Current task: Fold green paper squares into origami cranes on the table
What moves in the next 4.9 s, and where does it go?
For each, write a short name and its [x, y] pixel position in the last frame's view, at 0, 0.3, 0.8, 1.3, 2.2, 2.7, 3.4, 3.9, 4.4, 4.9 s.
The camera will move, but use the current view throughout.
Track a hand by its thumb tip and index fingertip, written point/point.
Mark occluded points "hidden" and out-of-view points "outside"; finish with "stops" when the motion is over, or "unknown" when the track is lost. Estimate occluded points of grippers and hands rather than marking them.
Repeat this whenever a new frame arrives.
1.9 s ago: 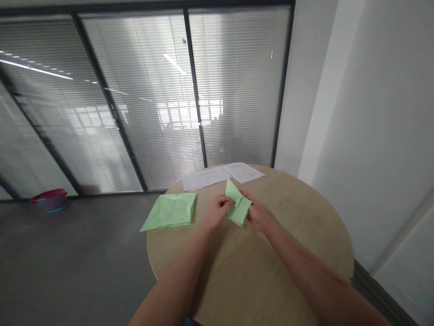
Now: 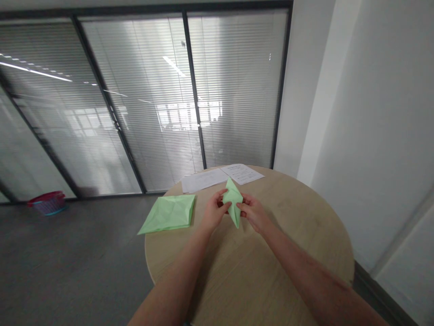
left hand: [232, 203]/[229, 191] [230, 203]/[230, 198] [231, 203]/[229, 199] [231, 200]/[232, 206] [230, 202]/[228, 193] [227, 199]/[225, 200] [229, 204]/[227, 192] [221, 206]/[222, 191] [229, 206]/[232, 194] [232, 208]/[233, 195]
right hand: [236, 205]/[234, 196] [236, 203]/[235, 200] [239, 198]/[235, 200] [236, 201]/[233, 204] [240, 198]/[236, 201] [241, 200]/[244, 195] [237, 204]/[236, 195] [236, 210]/[234, 193] [243, 204]/[241, 194] [243, 201]/[244, 198]

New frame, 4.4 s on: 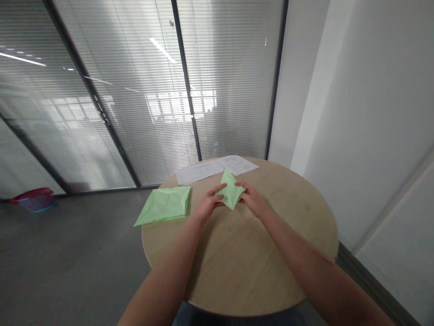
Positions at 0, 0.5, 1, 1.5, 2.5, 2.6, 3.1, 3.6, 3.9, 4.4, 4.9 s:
folded green origami paper: [231, 190] [232, 191] [228, 194] [229, 192] [228, 194] [228, 195] [227, 193] [226, 195] [224, 196] [222, 198] [223, 202]
left hand: [224, 196]/[226, 184] [226, 198]/[227, 185] [223, 192]/[227, 190] [217, 186]/[226, 186] [227, 191]/[226, 192] [225, 189]/[226, 195] [227, 193]/[228, 193] [224, 189]/[223, 191] [224, 189]/[222, 191] [221, 186]/[222, 187] [217, 184]/[213, 175]
right hand: [237, 194]/[235, 185] [237, 191]/[238, 189] [233, 193]/[230, 189] [235, 189]/[232, 186] [231, 192]/[228, 192] [232, 191]/[228, 190] [231, 192]/[229, 187] [235, 187]/[226, 187] [231, 189]/[224, 193] [228, 192]/[222, 191] [225, 197]/[226, 190]

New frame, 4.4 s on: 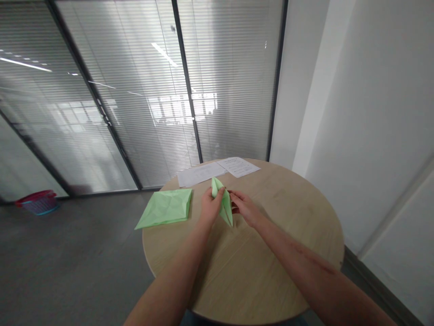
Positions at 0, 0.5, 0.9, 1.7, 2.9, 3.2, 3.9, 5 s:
folded green origami paper: [224, 201] [225, 204] [224, 208] [225, 217] [233, 199] [232, 199] [229, 202] [227, 199]
left hand: [223, 189]/[224, 190] [219, 186]/[215, 177] [224, 189]/[225, 194] [222, 188]/[224, 192] [227, 195]/[226, 196] [229, 197]/[225, 197] [230, 199]/[230, 196] [228, 197]/[228, 199]
right hand: [230, 195]/[224, 193] [227, 200]/[228, 193] [224, 203]/[221, 206] [222, 213]/[225, 216] [232, 200]/[233, 202] [231, 200]/[231, 203] [228, 203]/[229, 206] [235, 194]/[232, 198]

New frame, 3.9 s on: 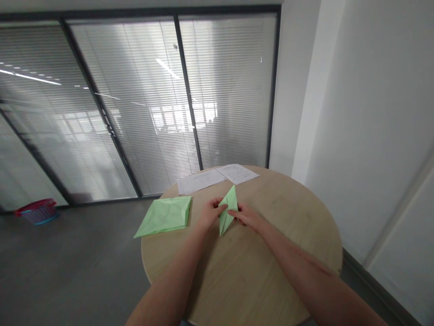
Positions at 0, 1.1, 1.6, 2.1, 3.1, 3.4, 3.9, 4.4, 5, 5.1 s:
folded green origami paper: [229, 209] [226, 205] [231, 207] [231, 206] [227, 191] [228, 193] [224, 196] [226, 202] stops
left hand: [229, 205]/[229, 202] [227, 204]/[228, 206] [229, 202]/[230, 209] [228, 202]/[226, 205] [229, 197]/[229, 193] [230, 198]/[232, 196] [226, 200]/[227, 198] stops
right hand: [227, 210]/[228, 213] [234, 201]/[231, 205] [231, 205]/[230, 205] [230, 202]/[229, 204] [233, 201]/[231, 198] [233, 205]/[231, 199] [231, 205]/[227, 202] [233, 201]/[236, 195] [232, 203]/[232, 204] [233, 201]/[232, 204]

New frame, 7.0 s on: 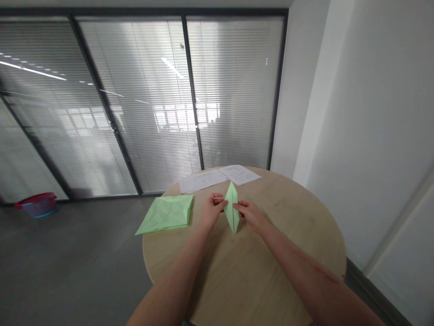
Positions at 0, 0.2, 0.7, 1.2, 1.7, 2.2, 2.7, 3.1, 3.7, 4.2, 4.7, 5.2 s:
left hand: [228, 201]/[223, 197] [229, 202]/[223, 202] [231, 202]/[226, 203] [233, 205]/[229, 201] [231, 203]/[228, 205] [232, 204]/[228, 208] [233, 203]/[232, 207] [233, 204]/[229, 201] [233, 203]/[231, 207] stops

